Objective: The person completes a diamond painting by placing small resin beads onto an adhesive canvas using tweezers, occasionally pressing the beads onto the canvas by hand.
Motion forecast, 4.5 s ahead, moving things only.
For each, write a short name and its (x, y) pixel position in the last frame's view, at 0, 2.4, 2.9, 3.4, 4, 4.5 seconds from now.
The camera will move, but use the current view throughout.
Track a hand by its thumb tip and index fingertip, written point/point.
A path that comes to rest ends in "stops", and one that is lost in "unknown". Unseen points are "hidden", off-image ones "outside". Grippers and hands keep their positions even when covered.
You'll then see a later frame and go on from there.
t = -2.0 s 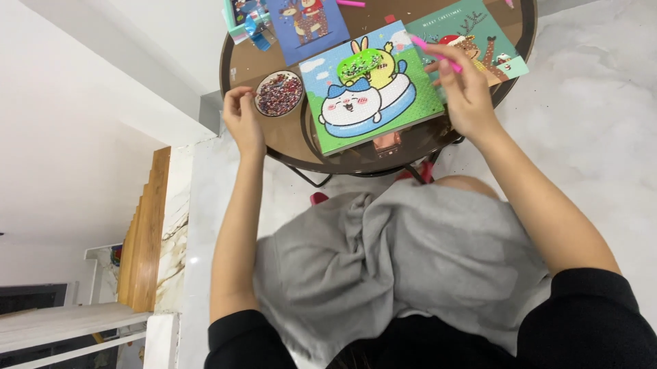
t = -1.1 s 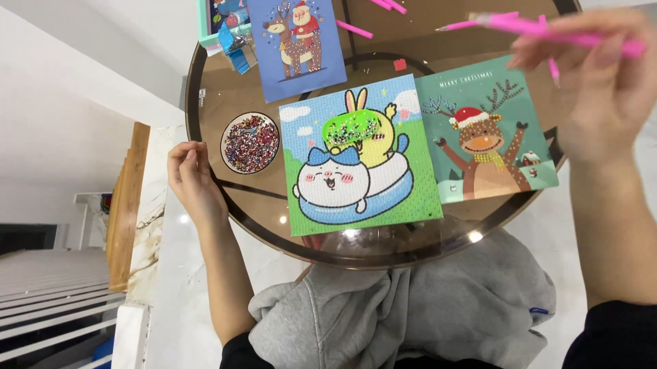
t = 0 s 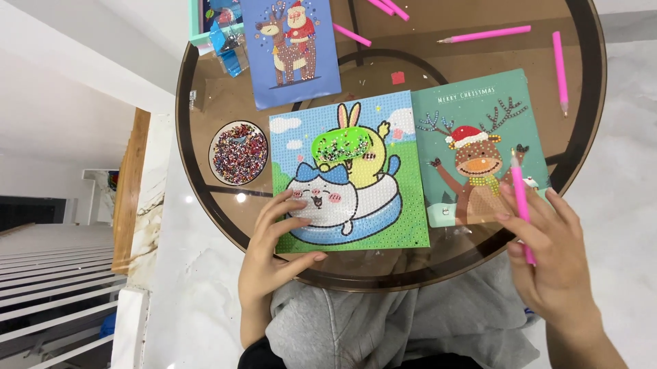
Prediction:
pink diamond-painting applicator pen: (521, 208) hidden hidden (571, 334) (324, 131) (323, 123)
left hand: (326, 259)/(308, 224) (335, 260)/(312, 208) (335, 257)/(312, 205) (334, 261)/(311, 206) (325, 258)/(292, 196) (297, 217)/(292, 199)

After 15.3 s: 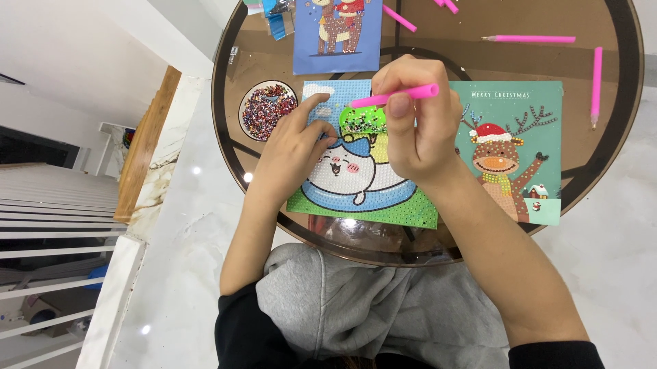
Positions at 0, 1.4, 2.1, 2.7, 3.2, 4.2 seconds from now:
pink diamond-painting applicator pen: (393, 97) (392, 99) (374, 111) (369, 109) stops
left hand: (331, 141)/(327, 138) (329, 140)/(325, 136) (242, 103)/(246, 103) (238, 103)/(248, 102) (246, 106)/(246, 102) (247, 107)/(249, 104)
right hand: (393, 93)/(388, 82) (391, 95)/(386, 86) (367, 110)/(367, 101) (360, 106)/(362, 99) stops

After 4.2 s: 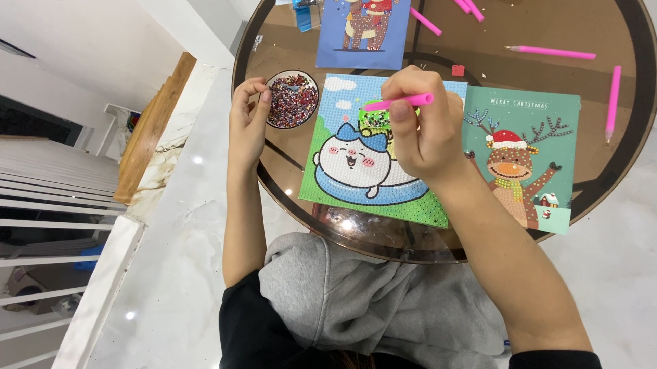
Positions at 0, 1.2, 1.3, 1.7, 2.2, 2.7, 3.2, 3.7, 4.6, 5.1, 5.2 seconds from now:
pink diamond-painting applicator pen: (397, 103) (399, 97) (401, 97) (400, 99) (396, 102) (378, 96) stops
right hand: (392, 98)/(391, 91) (396, 88)/(395, 85) (398, 89)/(397, 86) (397, 93)/(395, 90) (386, 95)/(390, 95) (365, 93)/(375, 93) (365, 92)/(370, 90) (374, 92)/(377, 88) stops

